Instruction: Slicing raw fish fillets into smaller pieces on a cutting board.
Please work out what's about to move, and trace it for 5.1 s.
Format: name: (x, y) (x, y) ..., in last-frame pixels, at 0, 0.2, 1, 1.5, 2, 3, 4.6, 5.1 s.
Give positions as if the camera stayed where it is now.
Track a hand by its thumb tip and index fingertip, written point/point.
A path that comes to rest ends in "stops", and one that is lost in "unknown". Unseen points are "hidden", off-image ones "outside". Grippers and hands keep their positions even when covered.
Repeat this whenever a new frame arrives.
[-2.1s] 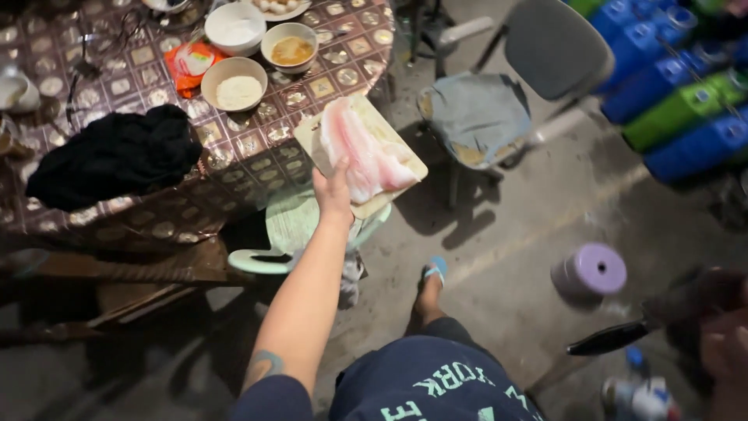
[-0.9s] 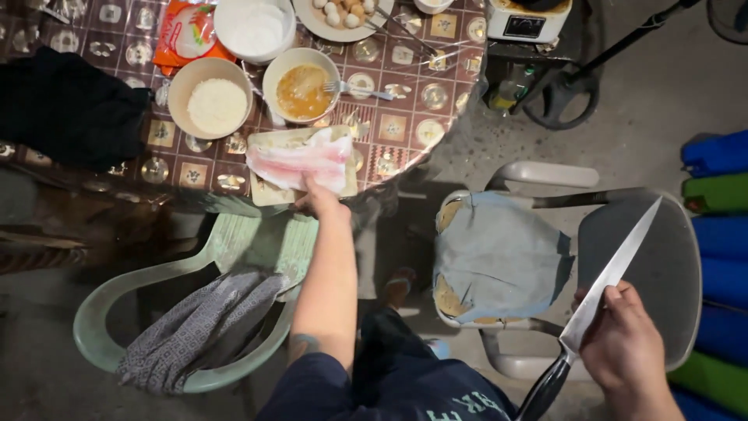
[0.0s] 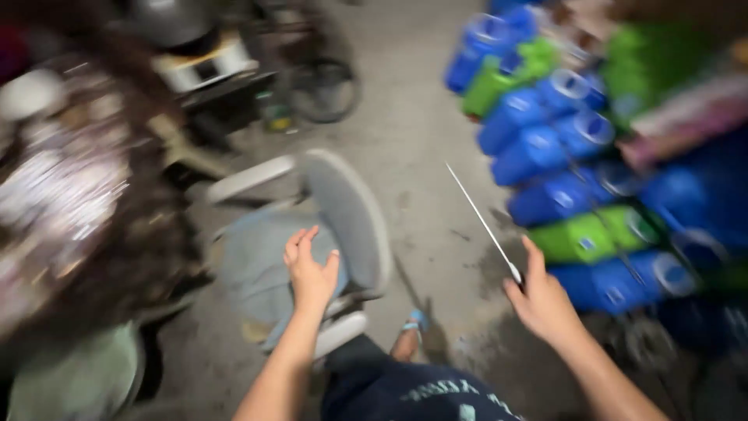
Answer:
large black-handled knife: (497, 243) (541, 183) outside outside outside hidden hidden hidden
left hand: (333, 254)/(309, 229) (385, 227)/(379, 205) outside outside outside outside outside outside
right hand: (505, 282)/(523, 239) (554, 236)/(571, 218) (561, 6)/outside outside outside unknown

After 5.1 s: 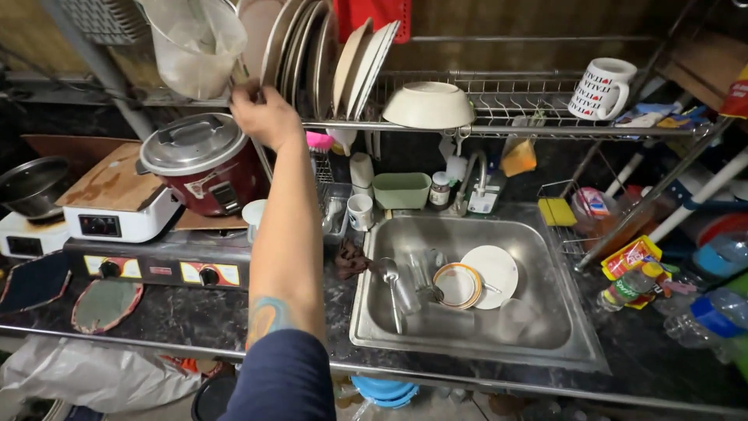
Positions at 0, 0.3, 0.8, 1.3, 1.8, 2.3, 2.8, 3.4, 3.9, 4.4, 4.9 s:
square white plate with patterned rim: (278, 44) (265, 90) (298, 232) outside hidden hidden hidden hidden hidden hidden hidden
left hand: (265, 88)/(256, 84) (257, 123)/(252, 129) (303, 300)/(275, 282) outside outside unknown

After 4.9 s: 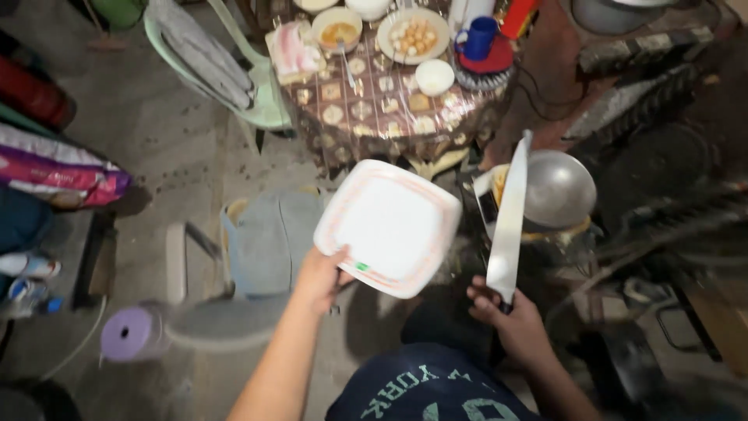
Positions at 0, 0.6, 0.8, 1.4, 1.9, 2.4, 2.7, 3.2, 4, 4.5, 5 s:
pink fish fillet: (291, 49) (291, 49) (291, 49) (291, 49) (291, 49) (291, 49) (291, 49) (291, 49) (291, 49) (299, 58) (303, 63)
large black-handled knife: (508, 234) (462, 21) outside (433, 24) (419, 85) (393, 82) (392, 83) (385, 94) (405, 82) (398, 93) (382, 99)
square white plate with patterned rim: (388, 228) (411, 101) (404, 82) (372, 91) (341, 108) stops
gray office chair: (275, 246) (282, 231) (292, 240) (262, 198) hidden hidden hidden hidden hidden hidden hidden
left hand: (346, 248)/(348, 235) (335, 227)/(328, 233) (349, 259)/(348, 265) (306, 216)/(306, 210) (311, 88)/(318, 81) (315, 112)/(320, 93) (315, 128)/(321, 108) (327, 89)/(335, 82) (378, 51)/(381, 50) (290, 41)/(298, 35) (288, 64)/(315, 49)
right hand: (478, 299)/(479, 289) (445, 89)/(453, 84) (435, 73)/(440, 65) (408, 78)/(419, 75) (378, 120)/(387, 120) (370, 112)/(379, 107) (382, 112)/(396, 107) (383, 114)/(393, 115) (392, 115)/(402, 111) (381, 124)/(397, 121) (360, 127)/(372, 124)

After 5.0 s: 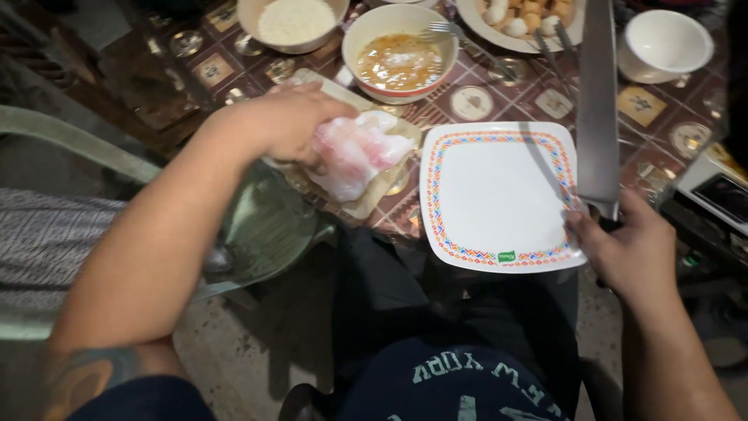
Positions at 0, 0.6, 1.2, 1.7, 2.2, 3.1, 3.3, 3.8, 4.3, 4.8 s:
cream plastic cutting board: (341, 150) (341, 150) (353, 167) (363, 182) (482, 201) (496, 186) stops
pink fish fillet: (351, 152) (322, 124) (349, 154) (364, 172) (493, 194) (497, 187) (497, 187) (497, 187) (509, 192) (502, 179)
large black-handled knife: (597, 134) (740, 92) (497, 19) (600, 5) (473, 26) (607, 85) (592, 108) (624, 119) (617, 125) (621, 125)
square white plate with patterned rim: (505, 196) (553, 180) (342, 109) (436, 35) (345, 111) (300, 141) (292, 146) (302, 136) stops
left hand: (322, 171)/(358, 110) (399, 171)/(400, 154) (230, 153)/(214, 136) (293, 221)/(288, 186) (416, 247)/(404, 203) (250, 156)/(239, 136) (242, 145)/(224, 140) (461, 196)/(470, 147) (485, 223)/(474, 166) (504, 184)/(499, 147)
right hand: (575, 214)/(590, 193) (639, 188)/(656, 167) (451, 96)/(463, 72) (556, 28)/(577, 2) (451, 78)/(457, 50) (595, 154)/(583, 136) (596, 183)/(585, 167) (621, 184)/(607, 181) (616, 182)/(604, 181) (615, 182)/(604, 177)

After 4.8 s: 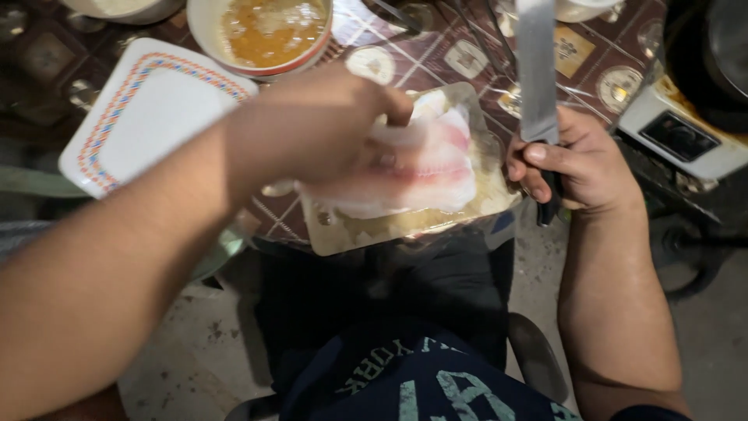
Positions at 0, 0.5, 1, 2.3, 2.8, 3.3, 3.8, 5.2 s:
pink fish fillet: (403, 164) (147, 74) (190, 117) (154, 121) stops
white fish fillet: hidden (407, 166) (407, 166) (417, 155) (417, 141) (406, 153) (396, 166) (375, 149)
large black-handled knife: (538, 82) (539, 58) (533, 63) (522, 78) (531, 90) (530, 88) (516, 78) (462, 127)
left hand: (394, 176)/(390, 128) (134, 38)/(131, 19) (157, 107)/(153, 86) (398, 200)/(384, 133) (397, 159)/(403, 110) unknown
right hand: (533, 152)/(524, 146) (536, 144)/(537, 146) (531, 146)/(530, 145) (520, 149)/(512, 135) (523, 142)/(521, 129) (519, 136)/(515, 124) (515, 142)/(508, 127) (531, 192)/(516, 173)

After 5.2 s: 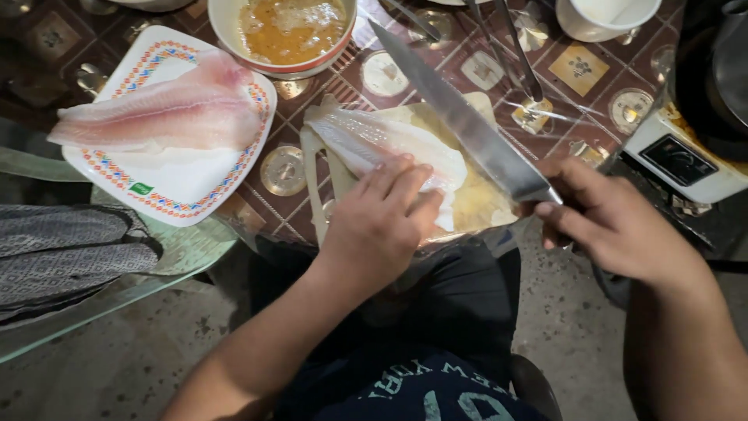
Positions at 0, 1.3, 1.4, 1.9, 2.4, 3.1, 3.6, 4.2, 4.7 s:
white fish fillet: (392, 154) (407, 162) (407, 163) (402, 160) (401, 161) (402, 162) stops
large black-handled knife: (479, 138) (439, 174) (441, 178) (450, 182) (435, 174) (442, 175) (416, 164) (458, 191) hidden
left hand: (431, 219)/(435, 195) (439, 238)/(433, 179) (441, 238)/(433, 177) (436, 246)/(426, 174) (436, 242)/(429, 171) (436, 248)/(427, 176) (434, 246)/(425, 176) (434, 240)/(425, 178) (442, 252)/(429, 180)
right hand: (545, 208)/(530, 188) (555, 264)/(509, 202) (560, 268)/(514, 204) (572, 277)/(530, 211) (541, 243)/(494, 189) (558, 258)/(513, 201) (524, 242)/(484, 186) (581, 278)/(533, 221) unknown

